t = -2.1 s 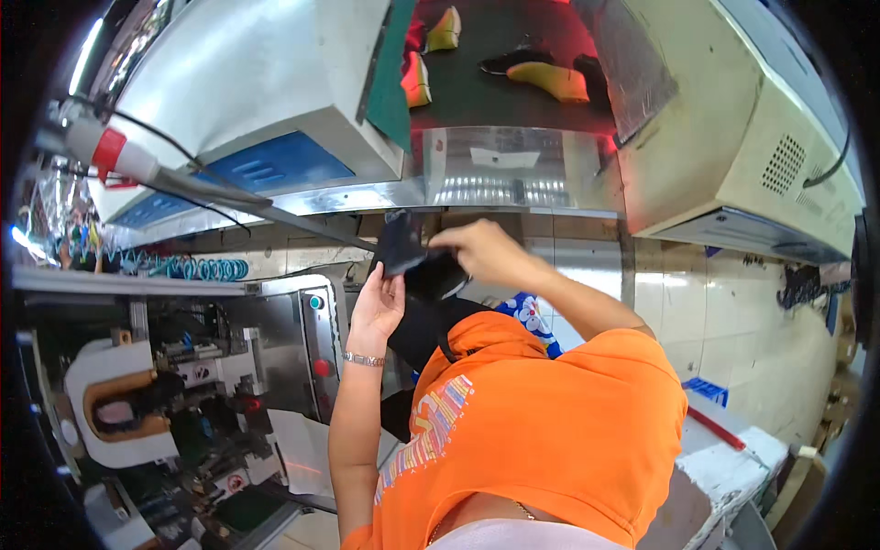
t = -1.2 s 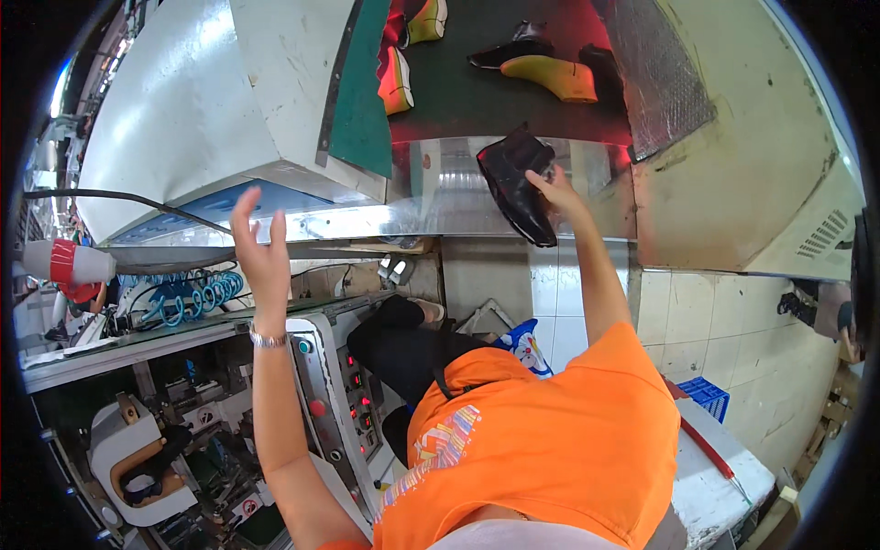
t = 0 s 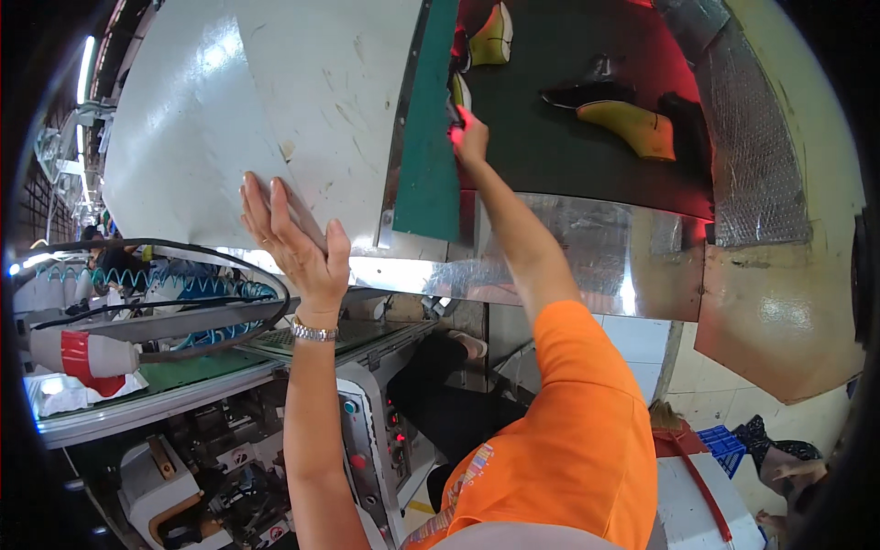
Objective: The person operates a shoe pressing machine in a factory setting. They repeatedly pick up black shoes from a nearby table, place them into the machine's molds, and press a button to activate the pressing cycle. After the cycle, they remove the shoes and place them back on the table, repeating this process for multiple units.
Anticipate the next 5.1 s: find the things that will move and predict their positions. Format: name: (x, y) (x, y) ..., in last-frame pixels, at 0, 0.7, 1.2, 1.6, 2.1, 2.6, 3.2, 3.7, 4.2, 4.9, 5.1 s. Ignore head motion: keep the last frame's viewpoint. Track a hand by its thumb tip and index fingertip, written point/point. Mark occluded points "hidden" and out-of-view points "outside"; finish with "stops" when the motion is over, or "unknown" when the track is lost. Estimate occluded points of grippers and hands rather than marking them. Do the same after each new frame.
black leather boot upper: (590, 91) (589, 92) (533, 199) (370, 533) outside outside outside outside outside outside outside
left hand: (336, 217)/(280, 177) (336, 218)/(276, 176) (292, 272)/(299, 224) (330, 505)/(334, 489) outside outside outside outside outside outside outside
right hand: (445, 130)/(451, 111) (605, 58)/(601, 57) (586, 184)/(570, 160) (374, 461)/(362, 440) (343, 547)/(340, 541) outside outside outside (206, 549)/(203, 546) (257, 526)/(256, 526) (257, 522)/(257, 524)

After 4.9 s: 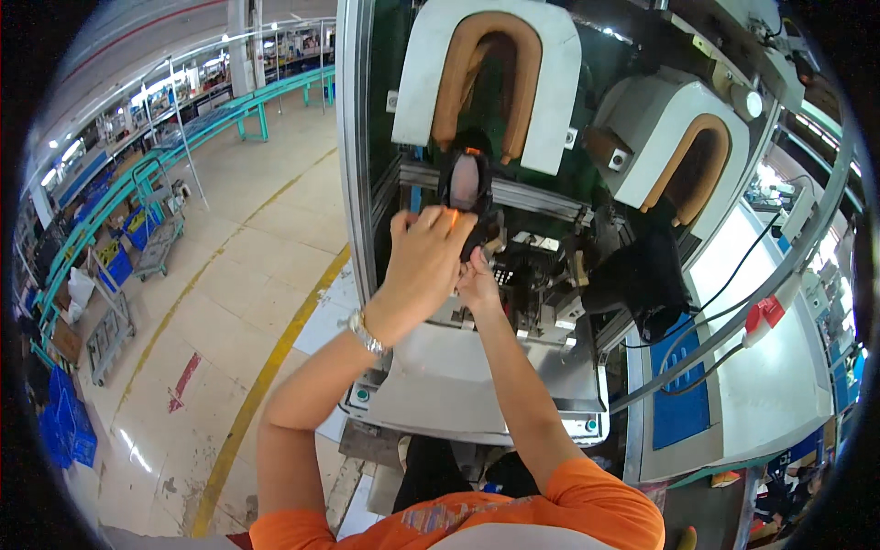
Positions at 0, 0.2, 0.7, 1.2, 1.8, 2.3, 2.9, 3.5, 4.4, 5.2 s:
black leather boot upper: (466, 186) (466, 185) (462, 188) (461, 184) (468, 213) stops
black leather boot upper: (641, 282) (641, 282) (641, 282) (641, 282) (641, 282) (641, 282) (597, 431) (610, 504) (721, 495) (721, 495)
left hand: (450, 250)/(468, 218) (449, 263)/(469, 225) (445, 267)/(470, 224) (443, 272)/(468, 230) (401, 299)/(408, 268) (347, 392)/(328, 366) (588, 459)/(583, 429) (592, 482)/(584, 492) (524, 456)/(526, 459) (365, 358)/(351, 349)
right hand: (473, 249)/(465, 242) (472, 248)/(463, 243) (460, 253)/(458, 254) (464, 255)/(461, 261) (476, 294)/(474, 287) (680, 321)/(692, 299) (632, 436)/(642, 414) (621, 515)/(625, 509) (606, 488)/(610, 484) (592, 408)/(597, 405)

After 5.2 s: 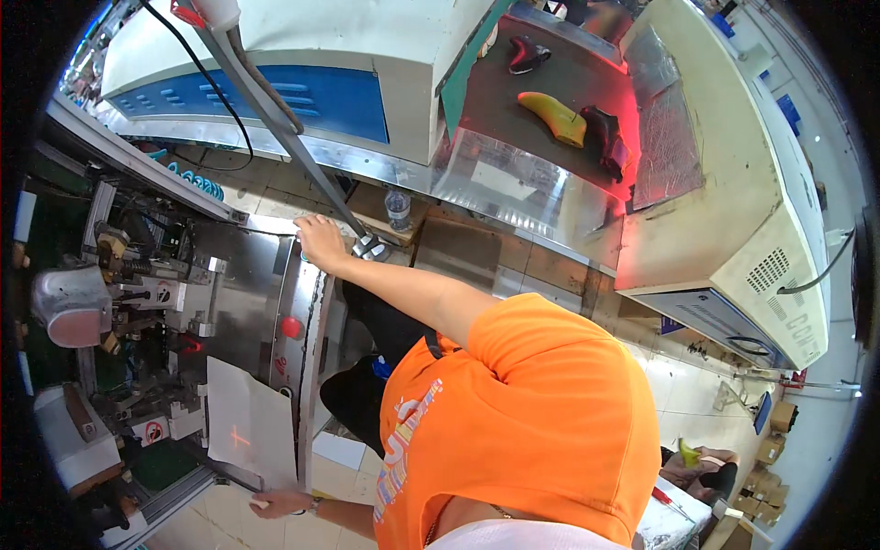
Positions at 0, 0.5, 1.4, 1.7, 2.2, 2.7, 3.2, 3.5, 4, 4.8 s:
white sheet with holographic back: (252, 423) (252, 423) (252, 423) (252, 423) (252, 423) (252, 423) (259, 388) (251, 412) (252, 546) outside
left hand: (251, 494)/(250, 496) (262, 486)/(262, 499) (252, 514)/(251, 513) (228, 468)/(213, 460) (233, 412)/(231, 406) (232, 417)/(225, 411) (253, 431)/(248, 452) (247, 449)/(237, 449) (238, 528)/(250, 528) (263, 531)/(260, 525)
right hand: (301, 233)/(300, 223) (301, 232)/(302, 223) (309, 226)/(310, 215) (311, 221)/(313, 213) (306, 212)/(307, 204) stops

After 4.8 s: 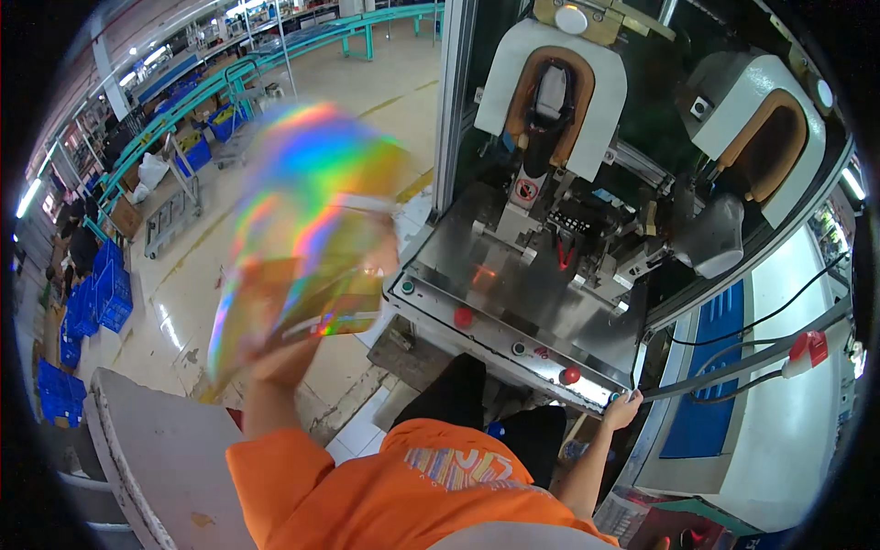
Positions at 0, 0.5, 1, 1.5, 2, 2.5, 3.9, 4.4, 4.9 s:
black leather boot upper: (547, 110) (547, 110) (547, 110) (547, 110) (547, 110) (547, 110) (572, 330) (626, 506) (654, 536)
white sheet with holographic back: (309, 234) (320, 374) (270, 408) (317, 350) (375, 319) (518, 320) (531, 319) stops
left hand: (417, 268)/(408, 256) (300, 321)/(290, 298) (277, 367)/(270, 351) (307, 317)/(302, 318) (358, 266)/(360, 265) (471, 309)/(463, 317) (663, 318)/(666, 304) (679, 451)/(714, 436) (598, 405)/(616, 396)
right hand: (629, 394)/(638, 391) (628, 394)/(637, 391) (627, 393)/(637, 390) (628, 396)/(637, 393) (626, 394)/(637, 393) (625, 395)/(636, 394) (555, 410)/(637, 360) (632, 521)/(627, 498) (654, 540)/(645, 539)

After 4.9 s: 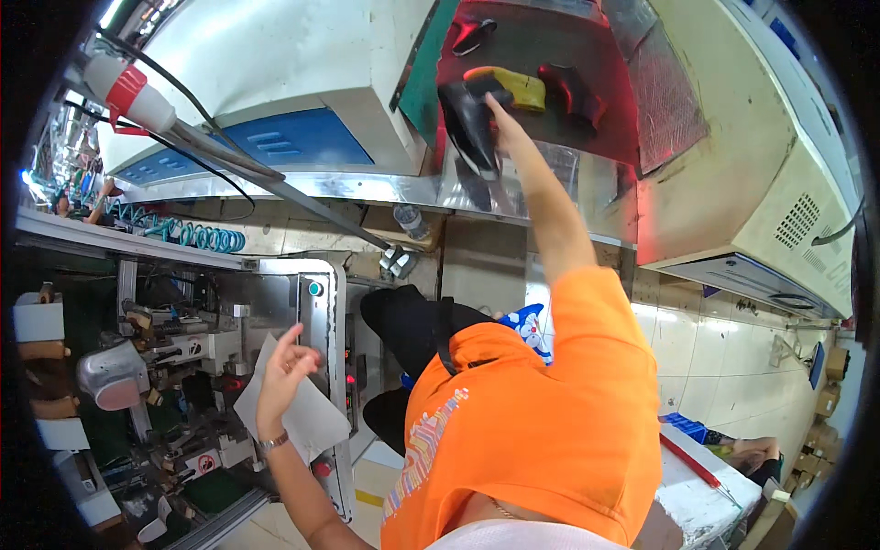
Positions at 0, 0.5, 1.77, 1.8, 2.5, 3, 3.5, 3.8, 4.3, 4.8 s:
black leather boot upper: (472, 121) (450, 93) hidden hidden hidden hidden hidden hidden hidden hidden
left hand: (312, 364)/(299, 331) (325, 410)/(315, 395) (399, 546)/(396, 543) (395, 544)/(393, 541) (329, 499)/(324, 499) (328, 505)/(331, 510) (332, 511)/(331, 517) (332, 512)/(330, 518) (337, 508)/(334, 513) (332, 521)/(331, 525)
right hand: (480, 111)/(484, 117) (450, 134)/(461, 106) (458, 114)/(455, 107) (451, 122)/(449, 115) (310, 225)/(325, 217) (314, 234)/(330, 221) (317, 225)/(336, 216) (315, 228)/(332, 219) (317, 235)/(335, 229) (316, 245)/(333, 242)

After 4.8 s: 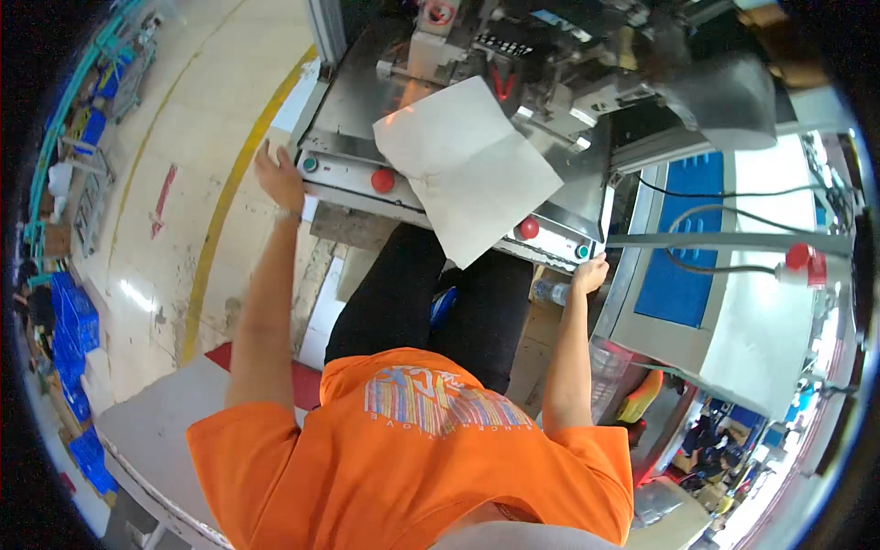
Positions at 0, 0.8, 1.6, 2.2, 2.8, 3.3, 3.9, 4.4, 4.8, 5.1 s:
white sheet with holographic back: (465, 168) (375, 183) (282, 300) (95, 279) (250, 312) (224, 311) (92, 265) (219, 186) (285, 246) (172, 127)
left hand: (290, 147)/(280, 141) (325, 188)/(328, 186) (247, 232)/(230, 226) (198, 234)/(201, 229) (216, 240)/(212, 226) (212, 241)/(210, 227) (200, 228)/(201, 224) (183, 195)/(177, 174) (247, 154)/(235, 127) (281, 146)/(270, 127)

